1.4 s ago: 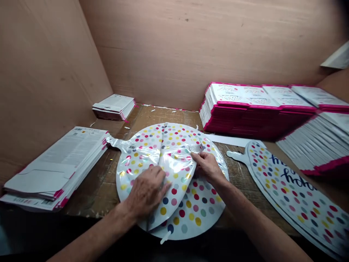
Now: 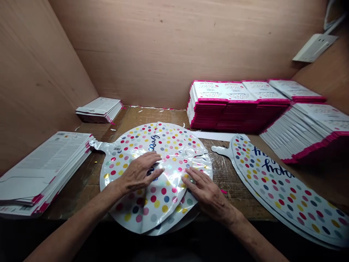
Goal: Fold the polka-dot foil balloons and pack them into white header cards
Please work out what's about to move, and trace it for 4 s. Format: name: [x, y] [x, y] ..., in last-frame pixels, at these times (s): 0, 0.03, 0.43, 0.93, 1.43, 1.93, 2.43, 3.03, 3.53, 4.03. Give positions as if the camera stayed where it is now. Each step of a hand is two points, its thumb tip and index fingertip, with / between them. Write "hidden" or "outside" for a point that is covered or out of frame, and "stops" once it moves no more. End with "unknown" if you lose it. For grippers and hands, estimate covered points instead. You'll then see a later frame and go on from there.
polka-dot foil balloon: [169, 178] [169, 179] [176, 140] [178, 142] [172, 140] [177, 157] [165, 182] [158, 164] [157, 177] [157, 177]
left hand: [161, 170]/[162, 161] [161, 171]/[164, 163] [155, 150]/[152, 156] [162, 148]/[159, 137] [162, 150]/[153, 139] [167, 162]/[163, 169] [136, 185]/[148, 173] [139, 172]/[138, 166] [132, 177]/[152, 170] [131, 179]/[151, 172]
right hand: [197, 192]/[183, 180] [197, 192]/[182, 181] [188, 130]/[190, 135] [199, 144]/[201, 147] [182, 154]/[179, 155] [163, 187]/[166, 165] [176, 190]/[168, 185] [160, 167]/[163, 156] [163, 202]/[153, 196] [167, 193]/[157, 187]

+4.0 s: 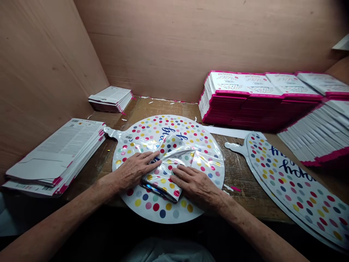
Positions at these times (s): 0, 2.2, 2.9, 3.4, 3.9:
polka-dot foil balloon: [169, 169] [166, 153] [170, 182] [182, 175] [212, 193]
left hand: [143, 169]/[162, 164] [162, 158]/[156, 143] [117, 149]/[114, 144] unknown
right hand: [179, 185]/[169, 178] [160, 140]/[162, 134] [166, 163]/[174, 169] [183, 159]/[182, 167] [205, 175]/[203, 180]

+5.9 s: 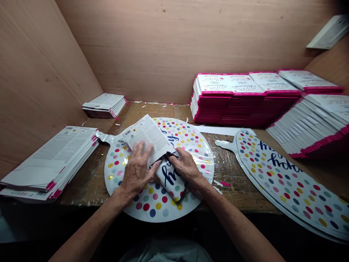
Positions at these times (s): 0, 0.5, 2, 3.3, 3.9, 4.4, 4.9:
white header card: [147, 140] [152, 141] [158, 159] [191, 177] [188, 171] [195, 170] [162, 151]
left hand: [157, 160]/[151, 145] [157, 159]/[161, 154] unknown
right hand: [170, 155]/[172, 158] [170, 153]/[174, 159] [165, 194]/[156, 181] [207, 226]/[214, 222] [200, 202]/[196, 200] [211, 203]/[207, 197] [165, 172]/[166, 172]

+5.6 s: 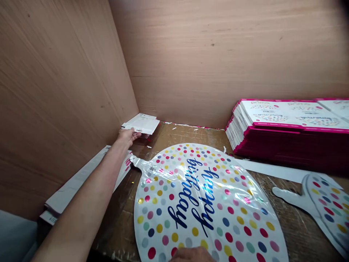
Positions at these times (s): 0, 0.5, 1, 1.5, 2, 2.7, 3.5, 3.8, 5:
polka-dot foil balloon: [199, 204] [205, 208] [209, 219] [206, 213] [203, 217] [208, 212] [224, 232] [259, 246] [216, 174]
left hand: [137, 129]/[138, 127] [145, 192]/[138, 202] [142, 195]/[140, 203] [144, 189]/[142, 184] [197, 253]/[190, 246] [194, 143]/[194, 136] outside outside [197, 175]/[190, 161]

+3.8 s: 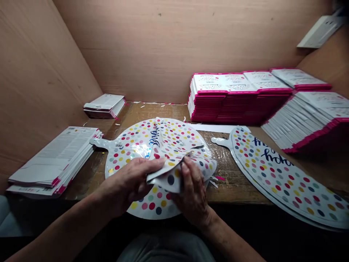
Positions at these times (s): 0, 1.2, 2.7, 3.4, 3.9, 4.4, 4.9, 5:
polka-dot foil balloon: [177, 159] [176, 140] [190, 152] [169, 159] [167, 159] [166, 155] [167, 147] [167, 148]
left hand: [165, 167]/[148, 184] [156, 139]/[152, 130] [181, 156]/[180, 162] [140, 167]/[158, 159] [147, 171]/[157, 158] [146, 156]/[150, 147] [147, 150]/[141, 143] [147, 150]/[141, 143]
right hand: [179, 192]/[189, 173] [201, 139]/[203, 146] [182, 171]/[182, 163] [174, 185]/[168, 172] [169, 178]/[164, 171] [176, 155]/[173, 158] [153, 154]/[153, 141] [151, 156]/[151, 149]

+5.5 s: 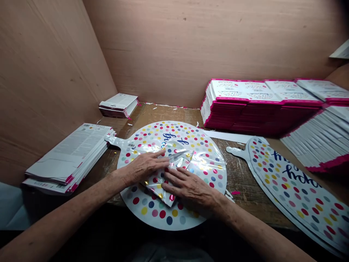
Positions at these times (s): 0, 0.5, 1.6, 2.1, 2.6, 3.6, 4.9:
polka-dot foil balloon: [166, 173] [169, 159] [164, 181] [177, 187] [182, 188] [167, 192] [177, 182]
white header card: [72, 151] [72, 151] [72, 151] [73, 150] [96, 152] [137, 155] [150, 150]
left hand: [158, 168]/[171, 168] [157, 161]/[158, 157] [159, 157]/[156, 163] [83, 163]/[88, 164] unknown
right hand: [175, 193]/[162, 187] [181, 155]/[181, 161] [164, 167]/[169, 169] [175, 169]/[184, 174] [178, 169]/[185, 175] [160, 173]/[167, 175] [184, 198]/[174, 186]

